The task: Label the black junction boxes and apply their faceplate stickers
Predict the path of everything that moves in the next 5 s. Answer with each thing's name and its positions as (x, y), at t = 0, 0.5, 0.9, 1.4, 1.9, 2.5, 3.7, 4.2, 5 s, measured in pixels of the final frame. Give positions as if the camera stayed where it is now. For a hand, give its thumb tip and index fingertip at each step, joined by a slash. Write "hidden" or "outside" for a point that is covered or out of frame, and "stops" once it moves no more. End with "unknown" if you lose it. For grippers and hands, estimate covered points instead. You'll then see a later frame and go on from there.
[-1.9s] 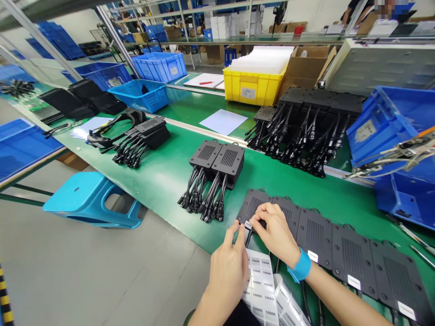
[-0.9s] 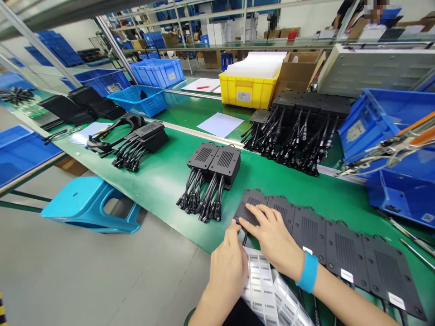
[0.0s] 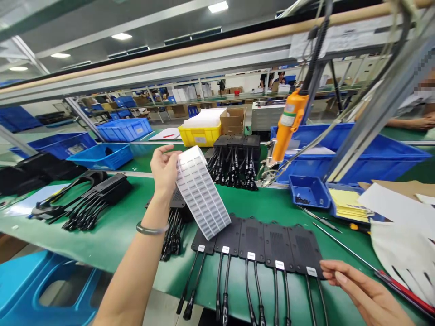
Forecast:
black junction box: (203, 240) (203, 240) (203, 240) (203, 240) (203, 240) (203, 240) (209, 232) (216, 232) (212, 231)
black junction box: (277, 246) (277, 246) (286, 248) stops
black junction box: (306, 251) (306, 250) (319, 251) (315, 255) (310, 254) (312, 255) hidden (311, 254) (311, 254)
sheet of small barcode labels: (201, 192) (236, 196) stops
white cloth glove: (404, 255) (404, 255) (404, 255) (404, 255) (404, 255) (404, 255) (404, 255) (400, 243) (273, 255)
left hand: (178, 156)/(175, 149) (276, 234)/(278, 205) (292, 278)/(296, 214) (266, 273)/(278, 217) (260, 267)/(267, 209) (233, 260)/(251, 210) (212, 255)/(205, 215) (222, 244)/(224, 220) (207, 233)/(203, 224)
right hand: (335, 275)/(320, 263) (309, 276)/(310, 257) (330, 276)/(327, 256) (326, 280)/(324, 261) (334, 278)/(330, 265) (333, 281)/(330, 271) unknown

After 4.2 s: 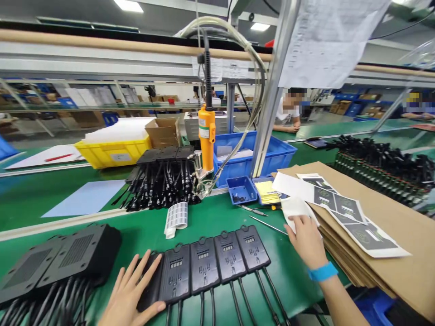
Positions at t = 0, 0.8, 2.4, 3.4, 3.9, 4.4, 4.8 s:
black junction box: (151, 280) (144, 282) (139, 289) stops
white cloth glove: (296, 211) (222, 270) outside outside (224, 294) (265, 252) (265, 251)
left hand: (162, 292)/(161, 258) (131, 294)/(129, 279) (130, 307)/(138, 284) outside/(100, 307) (172, 266)/(178, 253) (186, 249)/(189, 248) (188, 250)/(191, 247)
right hand: (286, 225)/(289, 221) (230, 292)/(215, 273) outside outside unknown

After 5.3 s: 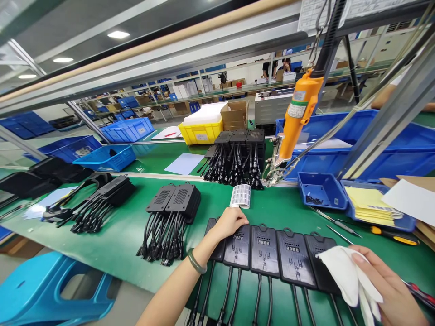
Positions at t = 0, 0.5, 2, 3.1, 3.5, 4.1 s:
white cloth glove: (349, 276) (350, 276) (350, 276) (366, 270) (326, 244) (242, 233)
left hand: (246, 221)/(248, 224) (247, 221)/(248, 224) (221, 214)/(228, 210) (252, 273)/(256, 253) (205, 253)/(202, 230) (197, 259)/(192, 234)
right hand: (348, 255)/(345, 251) (349, 256)/(345, 251) (353, 257)/(349, 252) (364, 258)/(362, 251) (334, 268)/(329, 246) (227, 257)/(224, 232)

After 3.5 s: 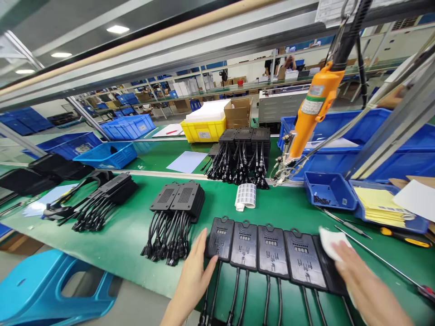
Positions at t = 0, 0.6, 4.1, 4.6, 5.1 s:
white cloth glove: (334, 244) (247, 233) outside stops
white faceplate sticker backing strip: (417, 201) (417, 201) (363, 284) (322, 272) (257, 256)
black and green faceplate sticker: hidden hidden hidden (321, 324) outside
left hand: (212, 253)/(208, 229) (203, 258)/(197, 233) (309, 295)/(311, 281) (313, 301)/(301, 303) (250, 236)/(248, 242)
right hand: (344, 269)/(337, 246) (233, 257)/(230, 231) unknown

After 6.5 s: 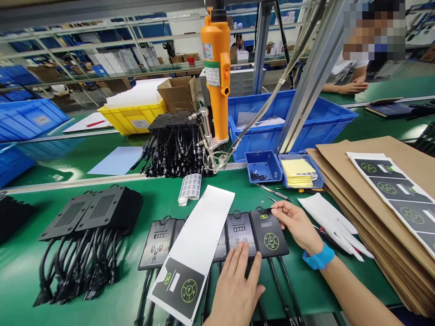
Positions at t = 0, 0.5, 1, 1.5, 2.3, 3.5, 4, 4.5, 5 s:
white faceplate sticker backing strip: (194, 250) (194, 250) (194, 250) (194, 250) (194, 250) (220, 248) (45, 71) hidden hidden
black and green faceplate sticker: (179, 287) (179, 287) (179, 287) (179, 287) (179, 287) (201, 322) (220, 283) (233, 256) (242, 237)
left hand: (262, 286)/(262, 254) (264, 286)/(264, 255) (264, 286)/(263, 255) (265, 285)/(263, 255) (263, 285)/(264, 256) (195, 284)/(202, 270) (128, 100)/(129, 106) (191, 166)/(196, 162) (219, 287)/(224, 254)
right hand: (271, 209)/(271, 210) (270, 210)/(269, 210) (269, 209)/(270, 210) (268, 210)/(269, 212) (269, 211)/(270, 209) (201, 318)/(184, 312) unknown

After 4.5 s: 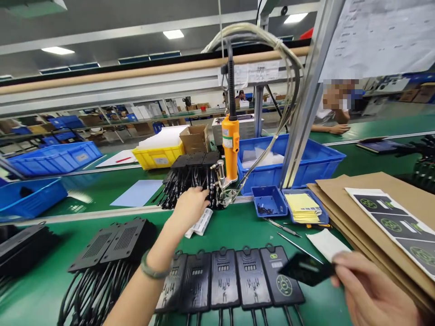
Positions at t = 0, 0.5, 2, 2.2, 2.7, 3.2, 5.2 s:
black and green faceplate sticker: (245, 299) (253, 276) (252, 277) (252, 276) (251, 276) (253, 278) (249, 289)
full strip of faceplate stickers: (394, 226) (394, 226) (394, 226) (394, 226) (394, 226) (394, 226) outside
left hand: (207, 201)/(211, 197) outside/(237, 297) outside/(245, 304) outside/(245, 304) outside/(246, 304) outside/(245, 305) outside/(226, 320)

